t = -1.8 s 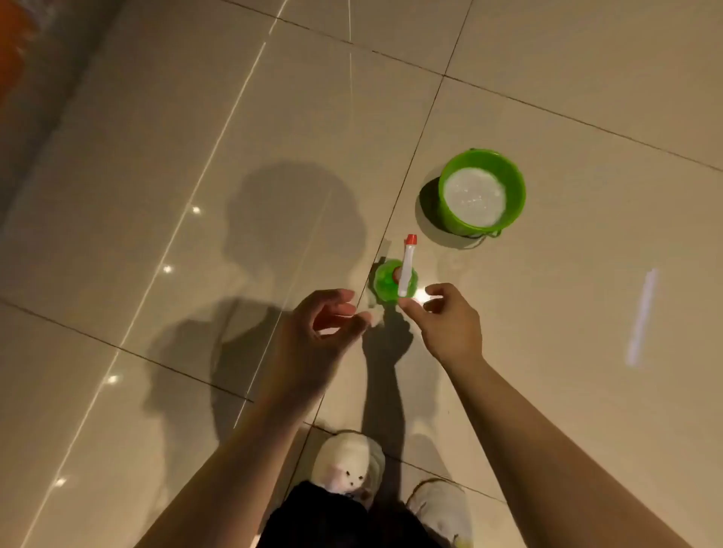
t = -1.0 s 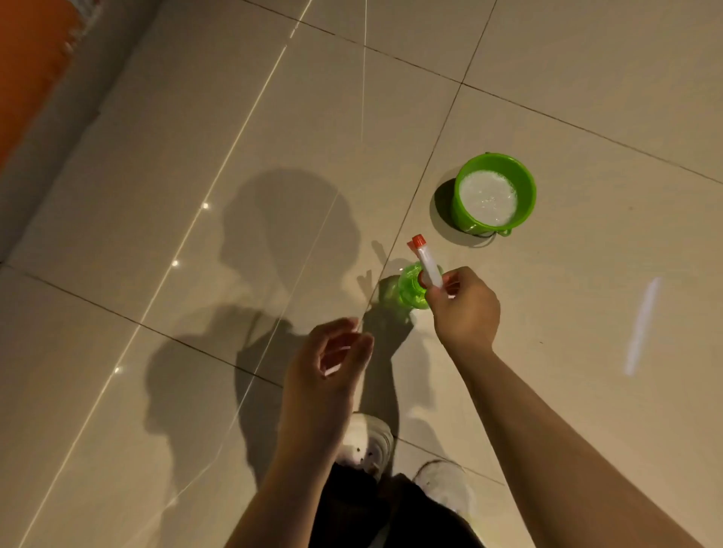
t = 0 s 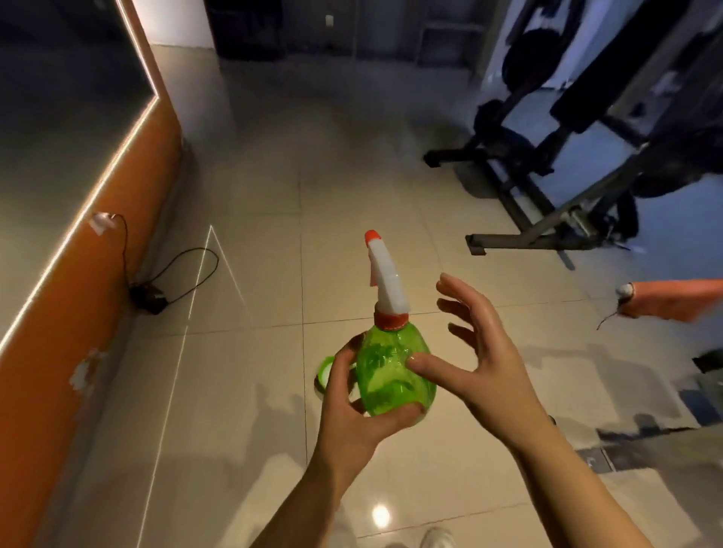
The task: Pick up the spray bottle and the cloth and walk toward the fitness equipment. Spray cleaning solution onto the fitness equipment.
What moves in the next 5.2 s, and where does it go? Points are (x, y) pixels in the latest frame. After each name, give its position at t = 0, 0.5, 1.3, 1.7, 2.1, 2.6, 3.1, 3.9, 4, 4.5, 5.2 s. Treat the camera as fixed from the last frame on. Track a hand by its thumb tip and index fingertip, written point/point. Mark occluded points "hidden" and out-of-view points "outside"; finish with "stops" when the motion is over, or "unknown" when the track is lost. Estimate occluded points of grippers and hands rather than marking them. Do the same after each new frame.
green spray bottle: (393, 350) (622, 399) outside outside outside outside outside outside outside outside outside
reddish-brown cloth: (674, 299) (674, 299) (674, 299) (703, 296) (680, 307) (646, 294) (673, 327) (721, 377) outside outside (663, 337)
left hand: (429, 419)/(377, 341) (613, 462)/(579, 372) outside outside (679, 302)/(701, 282) (667, 271)/(671, 264) (708, 306)/(722, 299) outside outside outside (696, 317)/(709, 309)
right hand: (409, 360)/(433, 278) (634, 374)/(641, 314) outside outside outside outside outside outside outside outside outside

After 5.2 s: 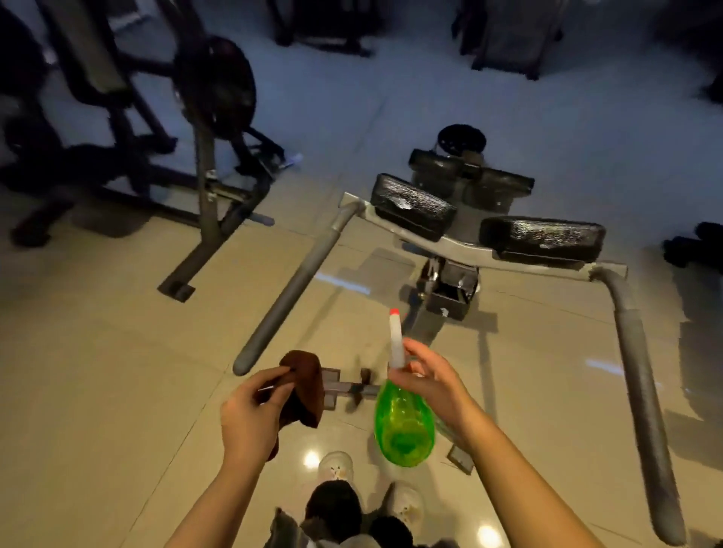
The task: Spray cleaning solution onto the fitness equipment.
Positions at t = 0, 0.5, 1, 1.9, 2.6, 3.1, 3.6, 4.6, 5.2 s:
green spray bottle: (403, 408) (340, 466) (408, 469) (402, 464) (378, 454) (357, 455) (417, 484) (429, 493) outside
reddish-brown cloth: (302, 390) (202, 503) (287, 491) (335, 409) (336, 418) (326, 423) (362, 423) (418, 433) outside
left hand: (288, 384)/(288, 367) (190, 493)/(184, 480) (278, 485)/(274, 469) (328, 418)/(329, 402) (327, 426)/(327, 417) (316, 433)/(317, 425) (351, 435)/(354, 424) (394, 456)/(411, 432) (699, 532)/outside
right hand: (385, 377)/(388, 343) (292, 447)/(282, 429) (393, 437)/(390, 408) (397, 433)/(399, 419) (370, 429)/(372, 431) (353, 428)/(354, 425) (420, 456)/(423, 464) (434, 475)/(446, 451) outside

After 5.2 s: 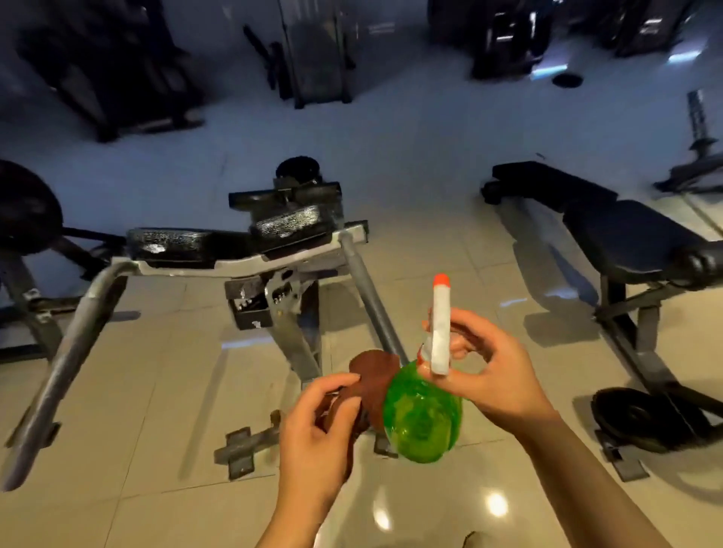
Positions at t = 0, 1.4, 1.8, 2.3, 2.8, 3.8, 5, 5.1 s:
green spray bottle: (425, 395) (461, 150) (456, 154) (418, 146) (388, 138) (382, 169) (368, 272) (363, 274)
reddish-brown cloth: (372, 392) (432, 172) (434, 175) (393, 157) (350, 129) (408, 174) (384, 274) (384, 276)
left hand: (356, 401)/(363, 385) (419, 175)/(421, 160) (416, 178)/(414, 168) (380, 161)/(378, 151) (347, 133)/(341, 126) (410, 179)/(405, 177) (382, 280)/(380, 276) (383, 282)/(381, 279)
right hand: (419, 377)/(425, 315) (435, 148)/(430, 124) (438, 156)/(419, 163) (403, 150)/(386, 151) (373, 145)/(371, 147) (375, 174)/(363, 179) (363, 274)/(353, 275) (356, 275)/(349, 278)

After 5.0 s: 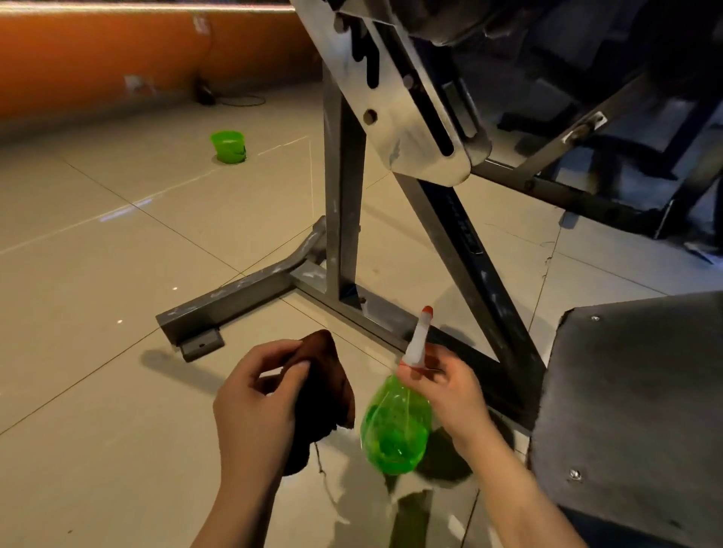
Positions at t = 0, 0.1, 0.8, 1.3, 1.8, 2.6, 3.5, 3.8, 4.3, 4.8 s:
green spray bottle: (400, 411) (417, 411) (338, 428) (365, 447) (387, 440) (462, 524) outside outside outside outside
reddish-brown cloth: (320, 390) (315, 388) (210, 415) (250, 419) (287, 428) (356, 409) (423, 438) (415, 441) (443, 443) (454, 449)
left hand: (305, 362)/(308, 343) (301, 361)/(302, 342) (187, 382)/(184, 363) (232, 384)/(229, 365) (276, 391)/(275, 373) (348, 369)/(347, 353) (422, 393)/(425, 379) (415, 398)/(416, 383) (443, 401)/(441, 380) (454, 404)/(458, 391)
right hand: (394, 372)/(408, 346) (414, 370)/(422, 358) (322, 407)/(330, 351) (353, 428)/(361, 369) (401, 386)/(412, 385) (495, 480)/(500, 478) (511, 479)/(509, 497) (522, 505)/(530, 515) (605, 530)/outside outside

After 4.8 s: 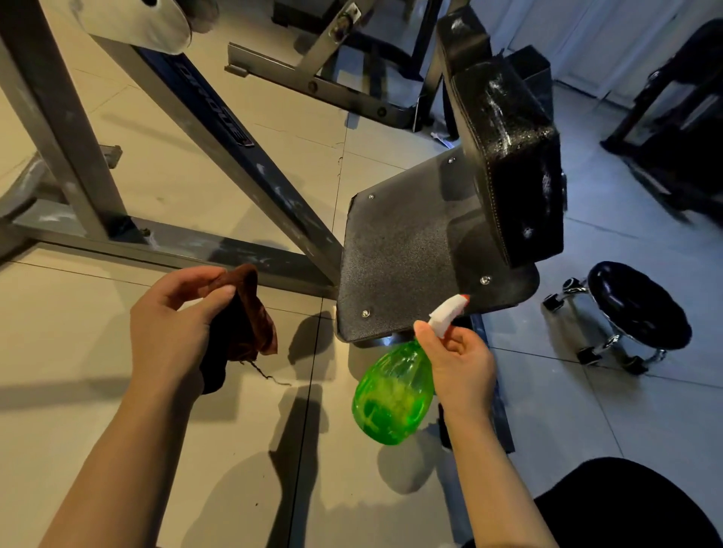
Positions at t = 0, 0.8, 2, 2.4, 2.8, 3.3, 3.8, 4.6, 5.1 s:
green spray bottle: (401, 381) (364, 363) (325, 387) (477, 374) (591, 413) (536, 453) (540, 472) (633, 477) hidden
reddish-brown cloth: (239, 321) (255, 332) (226, 343) (325, 319) (429, 350) (546, 403) (530, 398) (553, 382) hidden
left hand: (230, 283)/(228, 268) (244, 294)/(242, 275) (219, 301)/(218, 285) (323, 286)/(320, 268) (431, 317)/(432, 301) (528, 375)/(547, 364) (518, 371)/(532, 357) (539, 376)/(555, 353) unknown
right hand: (414, 323)/(427, 339) (385, 311)/(387, 307) (341, 351)/(354, 323) (495, 351)/(506, 281) (617, 392)/(574, 344) (536, 406)/(520, 392) (539, 420)/(529, 412) (681, 427)/(599, 406) unknown

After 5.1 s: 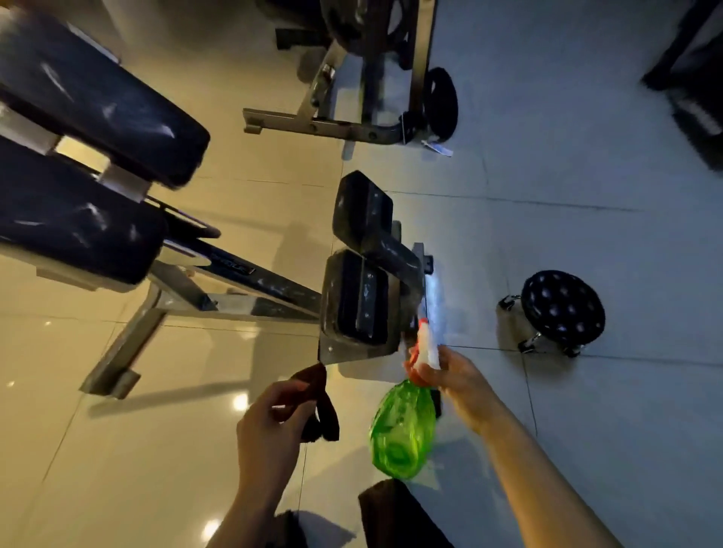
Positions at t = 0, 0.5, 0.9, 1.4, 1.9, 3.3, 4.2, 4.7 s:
green spray bottle: (407, 416) (498, 387) (521, 296) (636, 183) (679, 28) (519, 81) (526, 135) (533, 94)
reddish-brown cloth: (315, 404) (340, 390) (397, 274) (553, 213) (618, 129) (577, 76) (595, 124) (606, 98)
left hand: (311, 405)/(309, 390) (327, 376)/(324, 353) (396, 268)/(398, 250) (534, 202)/(534, 187) (591, 118)/(594, 108) (580, 82)/(575, 77) (600, 132)/(596, 127) (602, 108)/(608, 97)
right hand: (415, 374)/(408, 355) (490, 333)/(459, 332) (531, 259)/(518, 249) (620, 176)/(627, 137) outside (519, 87)/(494, 100) (525, 145)/(513, 153) (536, 100)/(510, 111)

